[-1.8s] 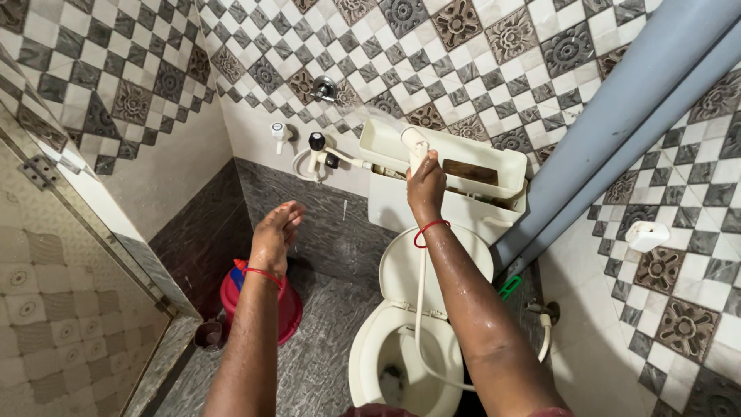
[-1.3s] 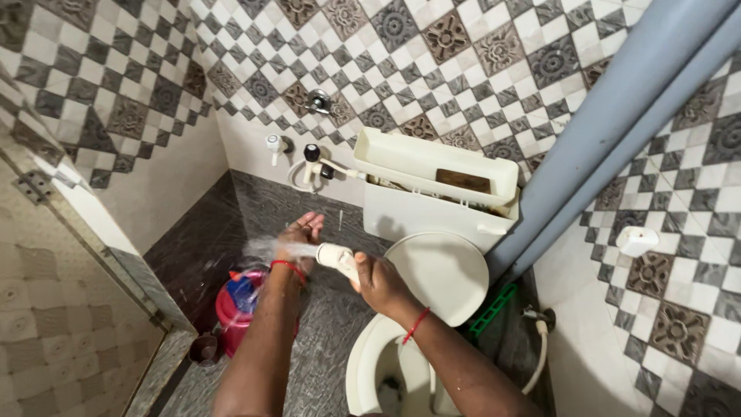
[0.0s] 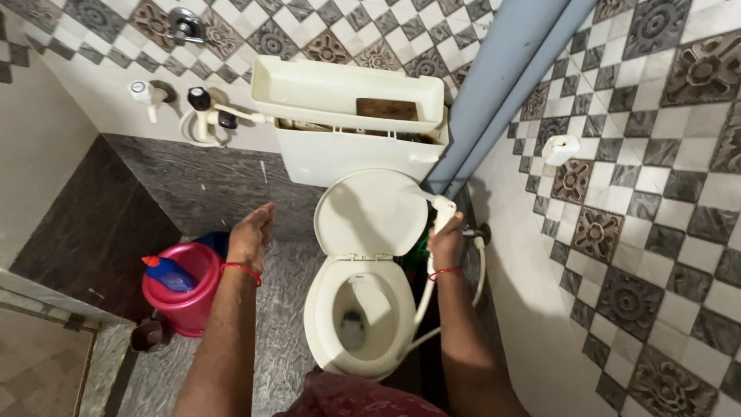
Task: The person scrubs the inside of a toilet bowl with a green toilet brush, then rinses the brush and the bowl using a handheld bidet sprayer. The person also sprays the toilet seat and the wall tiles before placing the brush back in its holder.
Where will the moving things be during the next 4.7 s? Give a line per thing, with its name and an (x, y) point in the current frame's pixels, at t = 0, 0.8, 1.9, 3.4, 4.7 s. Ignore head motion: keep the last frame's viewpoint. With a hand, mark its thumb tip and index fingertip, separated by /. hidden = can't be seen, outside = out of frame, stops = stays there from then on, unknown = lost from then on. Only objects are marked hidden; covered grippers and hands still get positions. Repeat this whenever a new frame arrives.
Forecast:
white handheld bidet sprayer: (442, 220) (419, 304) (360, 238) (571, 95) outside
left hand: (264, 211)/(273, 204) (290, 223)/(299, 220) (277, 195)/(289, 188) (245, 194)/(251, 189) (212, 201)/(220, 196)
right hand: (456, 211)/(434, 227) (422, 287)/(417, 313) (382, 220)/(357, 248) (613, 114)/(571, 91) outside

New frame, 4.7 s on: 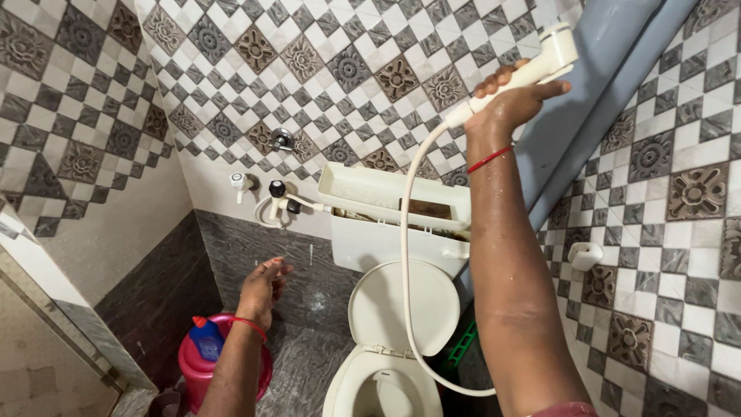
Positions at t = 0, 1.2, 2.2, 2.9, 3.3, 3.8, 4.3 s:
white handheld bidet sprayer: (521, 76) (396, 31) (588, 116) (458, 170) (418, 229) (526, 325) (523, 321)
left hand: (276, 263)/(282, 260) (227, 283)/(235, 279) (277, 271)/(283, 268) (282, 275)/(288, 272) (274, 284)/(281, 280) (312, 281)/(317, 278) (391, 285)/(396, 284)
right hand: (572, 87)/(522, 69) (437, 28)/(385, 31) (612, 115)/(587, 114) (483, 151)/(450, 179) (419, 230)/(427, 233) (536, 323)/(526, 331) (510, 325)/(520, 307)

